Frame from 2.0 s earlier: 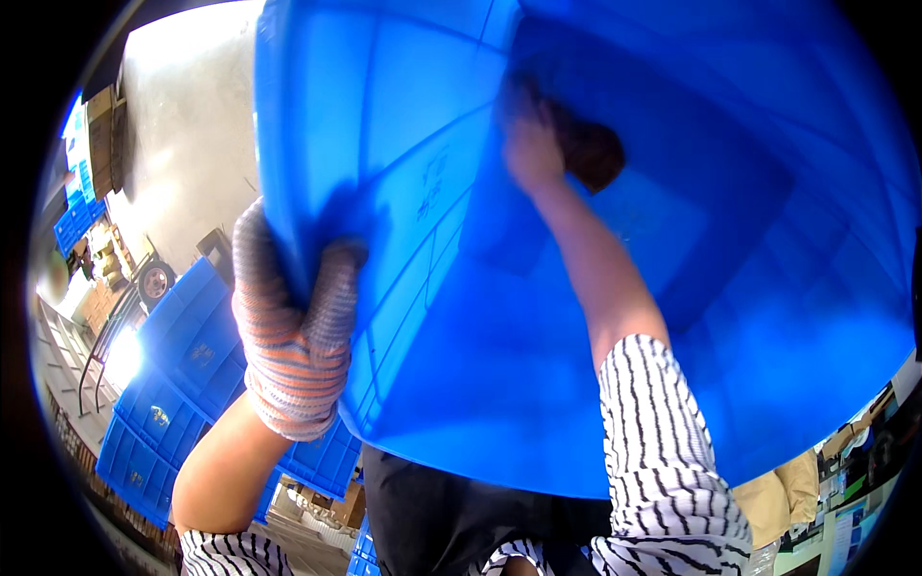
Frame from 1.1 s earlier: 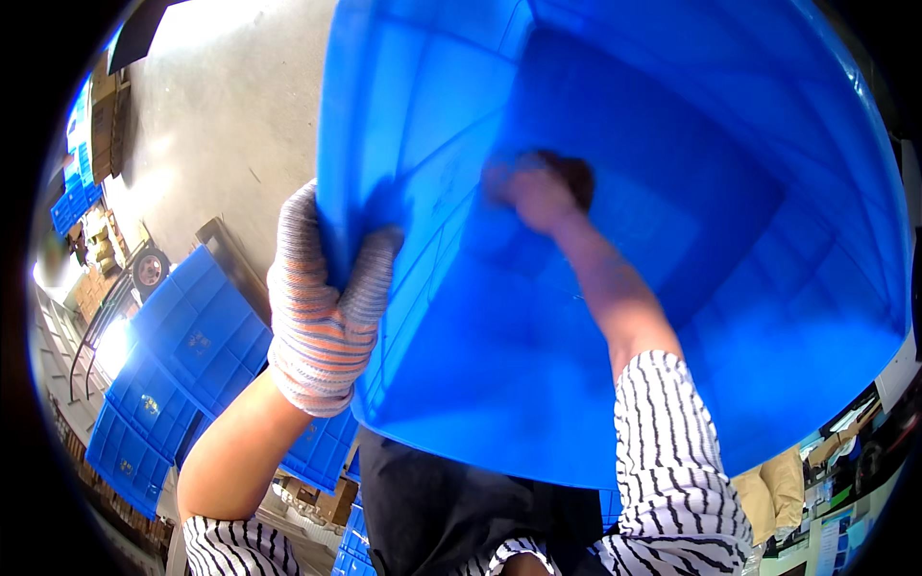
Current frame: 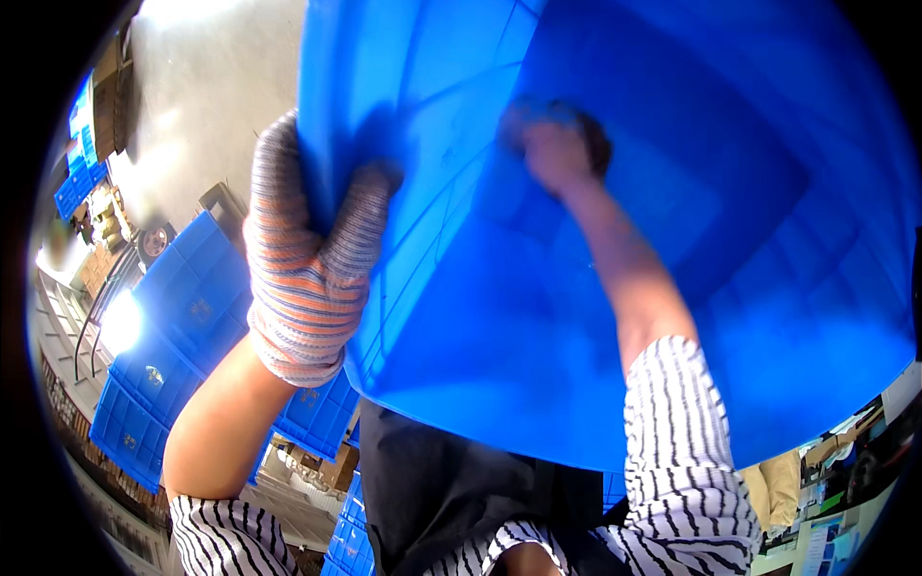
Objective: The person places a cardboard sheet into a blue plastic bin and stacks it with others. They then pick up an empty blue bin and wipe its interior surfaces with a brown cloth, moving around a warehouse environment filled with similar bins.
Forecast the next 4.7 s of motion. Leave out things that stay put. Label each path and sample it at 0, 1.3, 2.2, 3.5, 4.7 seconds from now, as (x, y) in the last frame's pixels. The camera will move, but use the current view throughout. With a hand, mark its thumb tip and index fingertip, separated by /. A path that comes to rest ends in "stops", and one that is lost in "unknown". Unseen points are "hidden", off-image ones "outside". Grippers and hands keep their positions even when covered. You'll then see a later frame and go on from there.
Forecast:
blue plastic bin: (605, 202) (566, 256) (573, 274) (620, 297) (641, 373)
brown cloth: (565, 134) (554, 199) (567, 211) (519, 225) (510, 391)
left hand: (384, 180)/(341, 124) (352, 186)/(379, 136) (344, 191)/(379, 150) (359, 140)/(330, 103) (382, 162)/(357, 133)
right hand: (532, 140)/(520, 128) (497, 218)/(489, 213) (530, 230)/(515, 223) (540, 224)/(526, 183) (486, 441)/(468, 423)

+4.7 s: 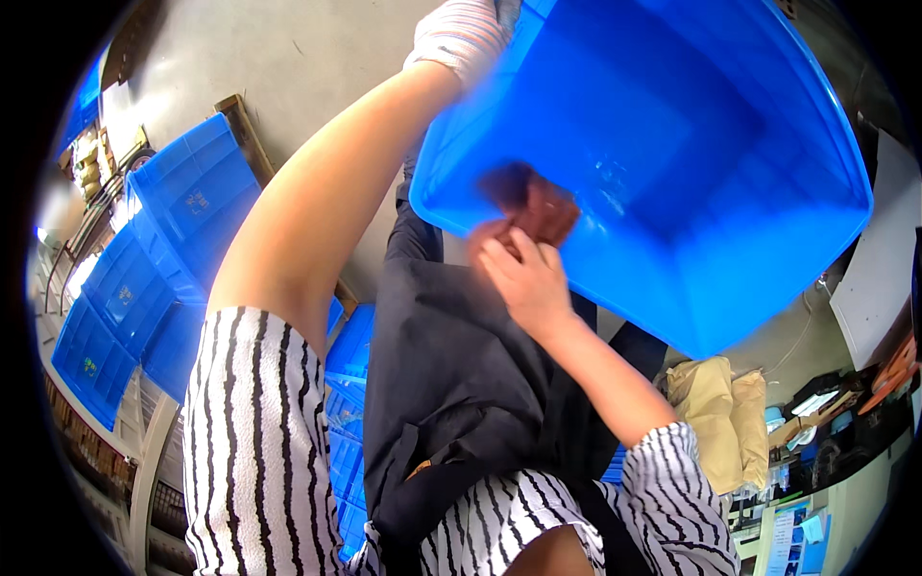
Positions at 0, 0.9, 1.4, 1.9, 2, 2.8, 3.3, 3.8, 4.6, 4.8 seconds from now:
blue plastic bin: (648, 151) (651, 182) (653, 131) (660, 89) (658, 88) (631, 79) (578, 127) (537, 123) (552, 139) (580, 134)
brown cloth: (533, 219) (518, 207) (638, 92) (633, 60) (631, 51) (585, 90) (594, 147) (586, 178) (573, 221) (572, 208)
left hand: outside (562, 32)/(555, 7) (554, 39)/(551, 13) (560, 56)/(554, 20) (561, 57)/(557, 20) (542, 45)/(531, 7) (411, 117)/(422, 118) (422, 122)/(428, 119) (414, 114)/(426, 119) (416, 114)/(429, 119)
right hand: (506, 276)/(491, 253) (528, 223)/(516, 198) (637, 112)/(665, 107) (619, 50)/(639, 34) (616, 43)/(634, 25) (562, 95)/(557, 73) (566, 131)/(568, 117) (512, 140)/(516, 137) (559, 222)/(551, 206) (567, 218)/(552, 199)

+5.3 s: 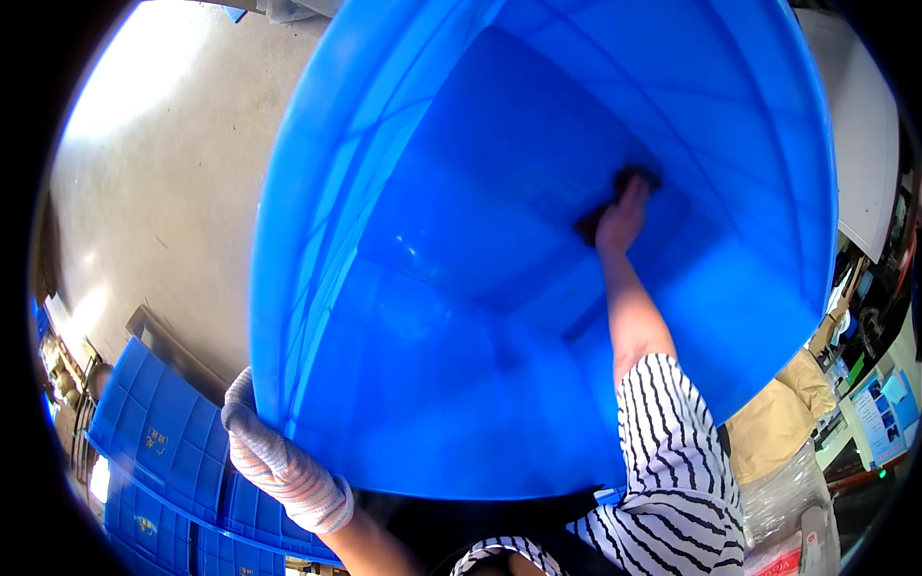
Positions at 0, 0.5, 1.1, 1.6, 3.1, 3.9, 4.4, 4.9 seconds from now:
blue plastic bin: (526, 238) (520, 231) (539, 217) (537, 222) (539, 227) (540, 231) (538, 245) (546, 242)
brown cloth: (617, 204) (454, 129) (665, 228) (655, 181) (673, 209) (581, 292) (656, 236) (599, 276)
left hand: (225, 412)/(257, 368) (201, 417)/(213, 377) (201, 403)/(214, 367) (199, 400)/(216, 365) (196, 411)/(196, 380) (198, 404)/(207, 370) (198, 411)/(201, 380) (199, 391)/(207, 364)
right hand: (610, 198)/(626, 174) (442, 126)/(437, 99) (661, 211)/(671, 198) (631, 181)/(633, 153) (660, 198)/(680, 180) (592, 270)/(609, 270) (637, 232)/(663, 222) (608, 278)/(614, 270)

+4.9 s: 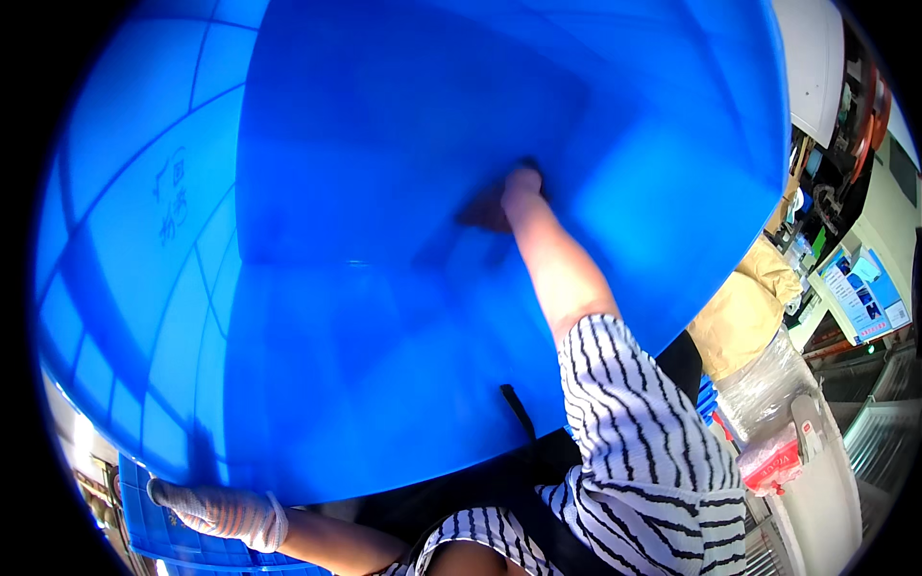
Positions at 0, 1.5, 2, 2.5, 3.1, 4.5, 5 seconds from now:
blue plastic bin: (396, 202) (388, 216) (392, 214) (373, 196) (390, 199) (332, 214) (376, 161)
brown cloth: (501, 202) (517, 253) (530, 234) (525, 119) (439, 225) (488, 225) (302, 38)
left hand: (149, 476)/(151, 446) (146, 480)/(150, 444) (147, 484)/(151, 452) (147, 483)/(147, 429) (148, 482)/(153, 444) (153, 500)/(163, 430) (152, 489)/(159, 430)
right hand: (511, 202)/(517, 191) (508, 267)/(506, 257) (511, 258)/(509, 250) (485, 134)/(505, 101) (401, 230)/(431, 203) (490, 245)/(467, 251) (295, 41)/(295, 2)

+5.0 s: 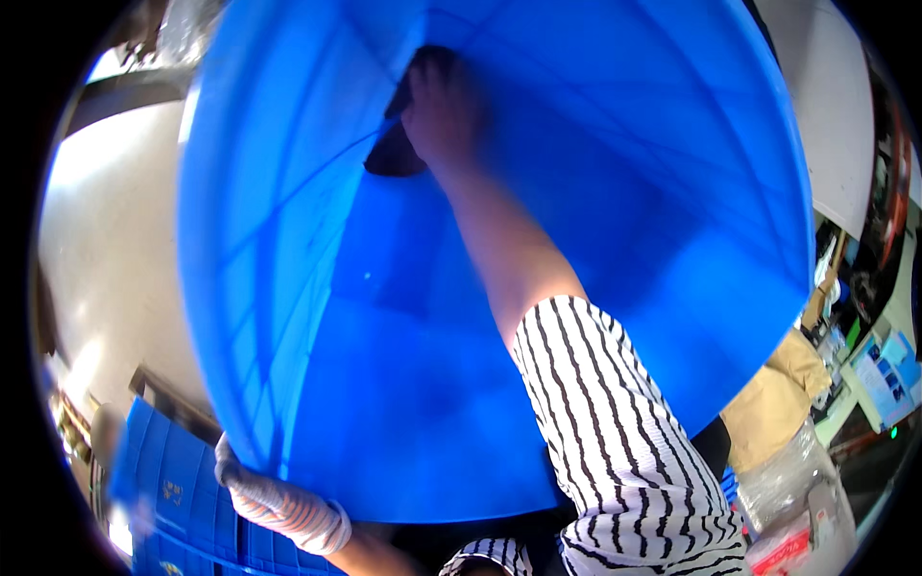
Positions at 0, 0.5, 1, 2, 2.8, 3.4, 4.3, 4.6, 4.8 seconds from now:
blue plastic bin: (490, 252) (490, 251) (501, 259) (519, 284) (504, 263) (539, 294) (590, 220) (588, 233) (585, 256)
brown cloth: (415, 115) (634, 212) (636, 218) (769, 275) (692, 245) (796, 266) (805, 225) (731, 364) (720, 378)
left hand: (217, 471)/(231, 423) (207, 466)/(213, 421) (201, 459)/(204, 433) (221, 448)/(224, 416) (209, 443)/(208, 419) (221, 417)/(213, 389) (277, 355)/(253, 319) (284, 361)/(263, 327) (289, 364)/(268, 330)
right hand: (408, 116)/(412, 79) (619, 212)/(640, 193) (631, 212)/(643, 194) (770, 308)/(770, 283) (704, 270)/(696, 248) (782, 301)/(805, 274) (796, 242)/(793, 228) (719, 375)/(726, 361) (717, 384)/(722, 380)

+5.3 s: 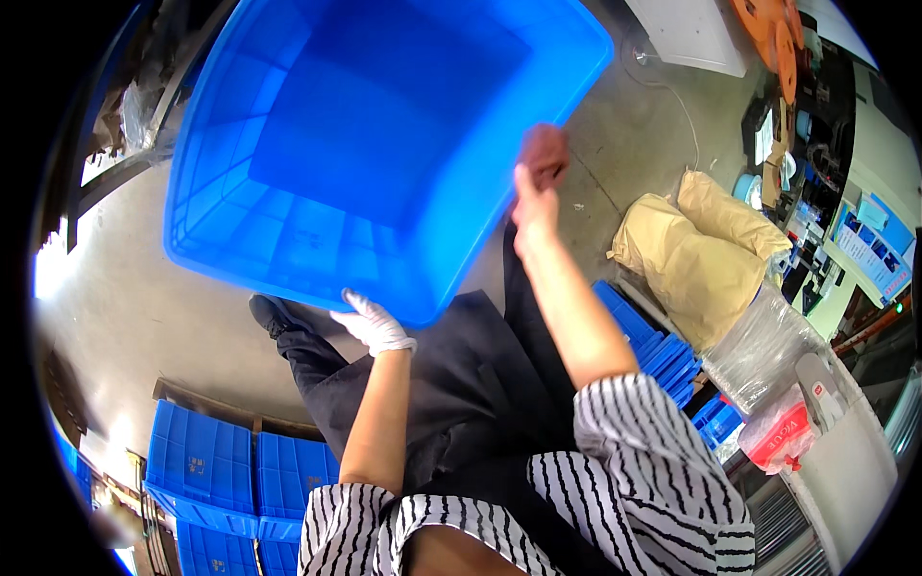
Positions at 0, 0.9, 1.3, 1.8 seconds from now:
blue plastic bin: (382, 130) (361, 145) (339, 116) (352, 97)
brown cloth: (543, 154) (465, 277) (280, 244) (391, 43)
left hand: (345, 291)/(335, 300) (174, 190)/(171, 173) (181, 179)/(184, 165) (178, 192)/(182, 180)
right hand: (522, 169)/(518, 172) (482, 306)/(470, 268) (287, 271)/(301, 236) (379, 63)/(396, 48)

